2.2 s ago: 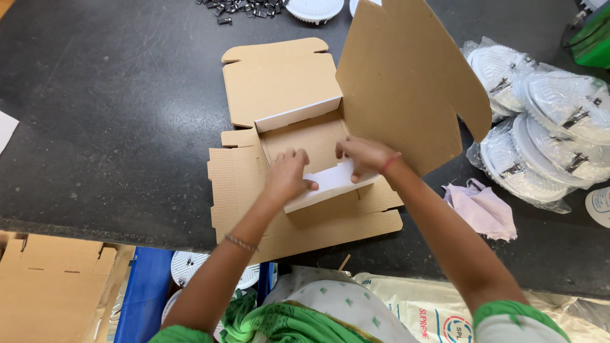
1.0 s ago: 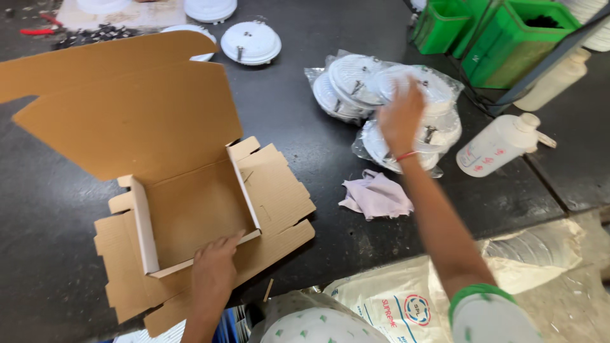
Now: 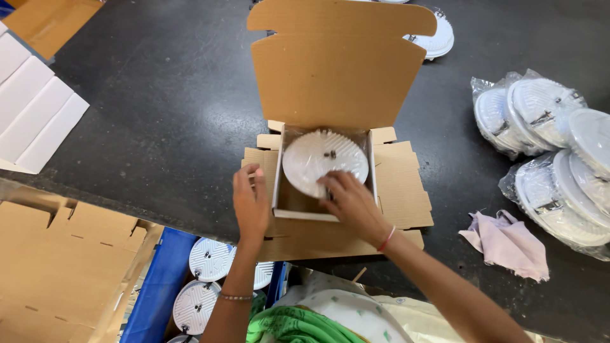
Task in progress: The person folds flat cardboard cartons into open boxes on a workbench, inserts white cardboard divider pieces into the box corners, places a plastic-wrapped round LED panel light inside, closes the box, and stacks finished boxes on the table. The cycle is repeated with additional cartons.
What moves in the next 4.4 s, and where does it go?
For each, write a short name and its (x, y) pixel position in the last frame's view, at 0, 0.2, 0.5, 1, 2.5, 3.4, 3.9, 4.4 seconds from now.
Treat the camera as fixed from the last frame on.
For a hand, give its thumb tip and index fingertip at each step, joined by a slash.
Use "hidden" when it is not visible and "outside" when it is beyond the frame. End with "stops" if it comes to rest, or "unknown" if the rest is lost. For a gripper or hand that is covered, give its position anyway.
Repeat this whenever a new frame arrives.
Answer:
white and brown cardboard carton: (326, 171) (325, 174) (326, 173) (338, 186) (341, 190) (350, 128) stops
left hand: (261, 172)/(258, 167) (284, 175)/(276, 173) (280, 179)/(276, 179) (291, 186)/(279, 176) (298, 241)/(300, 197) (300, 66)/(295, 67) (302, 77)/(294, 75) (305, 126)/(292, 101)
right hand: (321, 204)/(322, 182) (368, 182)/(365, 169) (378, 169)/(376, 164) (418, 224)/(412, 213) (380, 252)/(387, 209) (433, 92)/(432, 83) (422, 102)/(424, 79) (406, 142)/(427, 136)

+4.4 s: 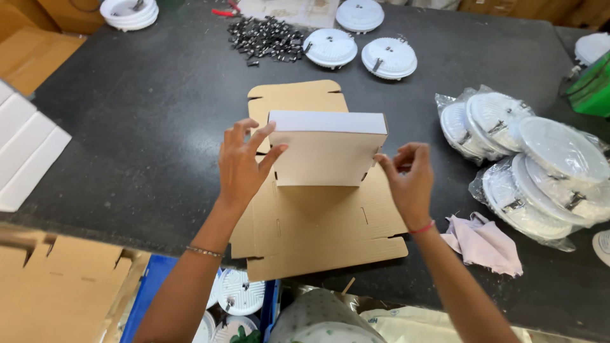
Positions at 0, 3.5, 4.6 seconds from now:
white and brown cardboard carton: (319, 202) (310, 189) (341, 194)
right hand: (379, 155)/(398, 149) (359, 212)/(369, 195) (430, 226)/(435, 209)

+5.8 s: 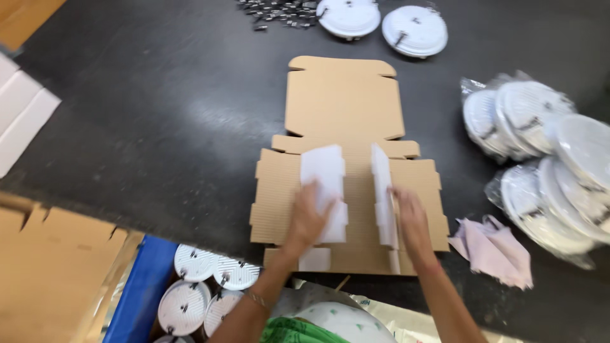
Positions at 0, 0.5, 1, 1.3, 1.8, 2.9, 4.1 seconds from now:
left hand: (335, 200)/(313, 179) (308, 153)/(302, 145) (332, 157)/(326, 148) (299, 121)/(306, 140) (291, 266)/(286, 249) (289, 114)/(308, 125) (305, 174)/(289, 161)
right hand: (400, 194)/(389, 190) (391, 163)/(393, 157) (369, 163)/(376, 154) (408, 134)/(390, 154) (434, 274)/(421, 268) (362, 249)/(355, 242) (321, 243)/(327, 219)

